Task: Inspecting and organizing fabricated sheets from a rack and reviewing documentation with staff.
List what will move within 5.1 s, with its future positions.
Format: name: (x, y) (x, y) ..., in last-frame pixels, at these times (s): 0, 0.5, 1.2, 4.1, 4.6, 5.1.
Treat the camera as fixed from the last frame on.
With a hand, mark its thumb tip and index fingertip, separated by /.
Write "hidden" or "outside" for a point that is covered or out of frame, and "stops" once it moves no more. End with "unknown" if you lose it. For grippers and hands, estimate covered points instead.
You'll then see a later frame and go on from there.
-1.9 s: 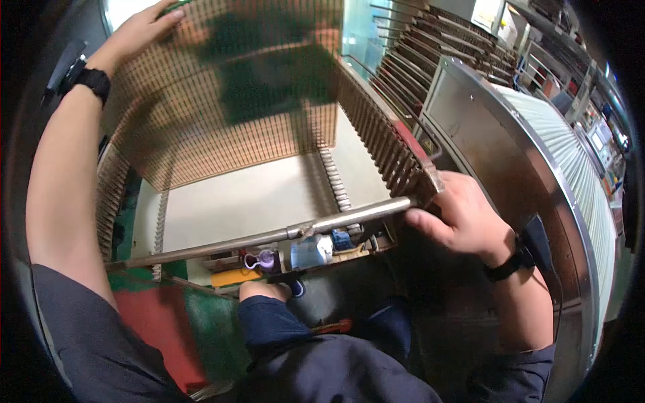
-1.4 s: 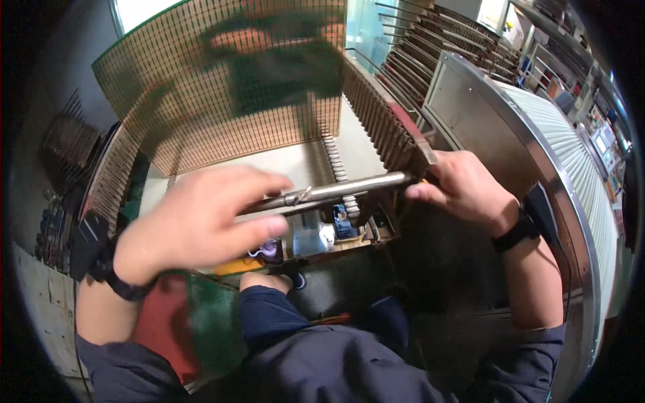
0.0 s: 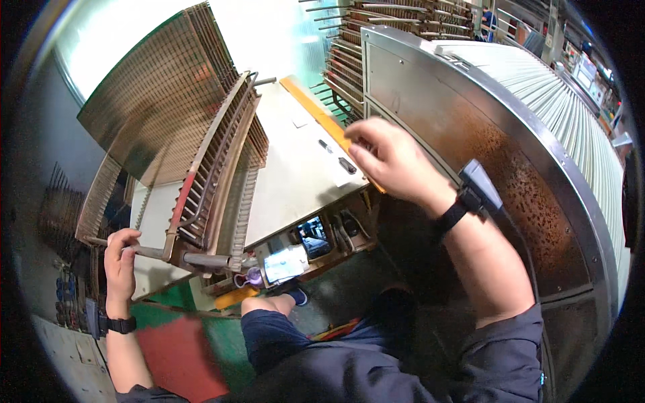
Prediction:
slotted metal rack: (181, 191) (195, 208) (201, 206) (199, 192) (188, 222) (188, 222)
green and copper circuit panel: hidden hidden hidden hidden outside (114, 90)
left hand: (129, 248)/(134, 236) (166, 253)/(172, 245) (92, 78)/(84, 54) (179, 271)/(187, 263) unknown
right hand: (354, 150)/(353, 138) (522, 48)/(514, 32) (487, 74)/(483, 60) unknown

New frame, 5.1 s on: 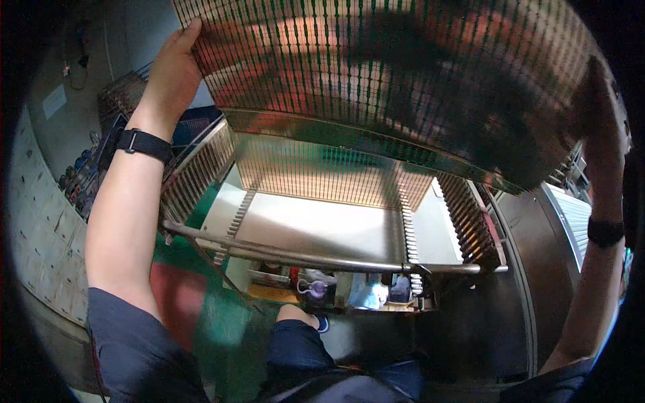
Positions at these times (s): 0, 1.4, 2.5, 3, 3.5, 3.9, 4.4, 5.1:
slotted metal rack: (322, 217) (322, 217) (322, 217) (322, 217) (322, 217) (322, 217) (322, 217) (355, 212)
green and copper circuit panel: (388, 71) (354, 73) (347, 91) (332, 126) (345, 126) stops
left hand: (194, 25)/(216, 23) (213, 61)/(216, 62) (223, 60)/(219, 58) (202, 52)/(191, 44) (340, 165)/(353, 129) (407, 383)/(429, 363) outside/(409, 401) (398, 316)/(425, 288)
right hand: (576, 85)/(571, 57) (475, 55)/(467, 62) (484, 78)/(474, 78) (467, 187)/(462, 163) (406, 282)/(409, 266) (502, 227)/(468, 214) (488, 282)/(465, 272) (579, 224)/(582, 214)

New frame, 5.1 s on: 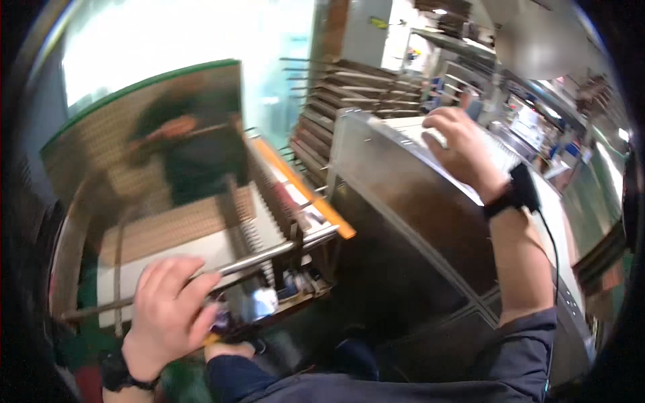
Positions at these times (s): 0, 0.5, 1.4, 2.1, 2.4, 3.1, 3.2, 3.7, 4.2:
slotted metal rack: (186, 237) (186, 226) (182, 209) (178, 210) (206, 213) stops
left hand: (226, 322)/(224, 289) (202, 277)/(194, 254) (219, 229)/(214, 216) (221, 207)/(213, 203) (192, 210)/(191, 195) (159, 208)/(159, 202) (157, 207)/(156, 201) (163, 225)/(163, 209) (165, 224)/(166, 207)
right hand: (424, 139)/(425, 127) (418, 184)/(419, 148) (426, 188)/(420, 150) (429, 177)/(420, 139) (433, 178)/(424, 141) (433, 189)/(426, 141) (435, 187)/(426, 143) (440, 177)/(422, 141) (436, 176)/(422, 141)

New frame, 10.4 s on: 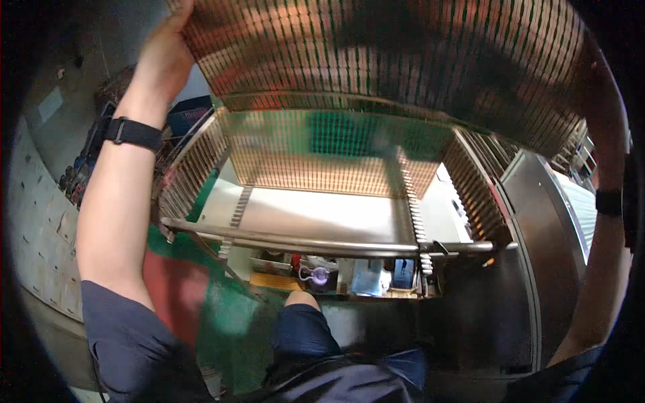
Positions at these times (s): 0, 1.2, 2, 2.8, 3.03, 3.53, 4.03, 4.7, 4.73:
green and copper circuit panel: (388, 50) (345, 60) (330, 65) (322, 61) (352, 53) (358, 79) (359, 113) (392, 173) (392, 173)
left hand: (189, 6)/(213, 3) (184, 52)/(185, 56) (187, 51)/(178, 49) (185, 40)/(161, 23) outside outside (303, 40)/(288, 21) (400, 277)/(397, 251) (409, 277)/(404, 252)
right hand: (577, 56)/(568, 29) (480, 35)/(470, 40) (484, 52)/(475, 57) (455, 230)/(453, 203) (416, 271)/(418, 253) (416, 277)/(416, 261) (405, 261)/(412, 237) (426, 267)/(435, 257) (426, 269)/(435, 259)

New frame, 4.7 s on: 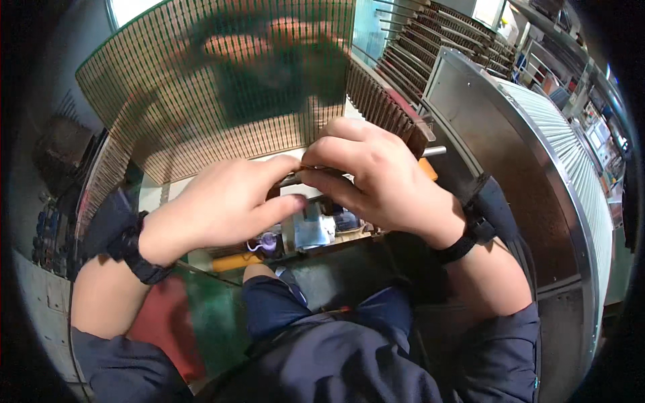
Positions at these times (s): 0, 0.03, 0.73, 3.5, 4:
green and copper circuit panel: hidden hidden hidden (273, 9) (186, 21)
left hand: (297, 204)/(292, 179) (306, 201)/(298, 177) (303, 188)/(294, 184) (68, 55)/(80, 43) (99, 98)/(102, 93)
right hand: (314, 181)/(324, 167) (315, 184)/(325, 169) (305, 183)/(313, 171) (562, 25)/(555, 6) outside

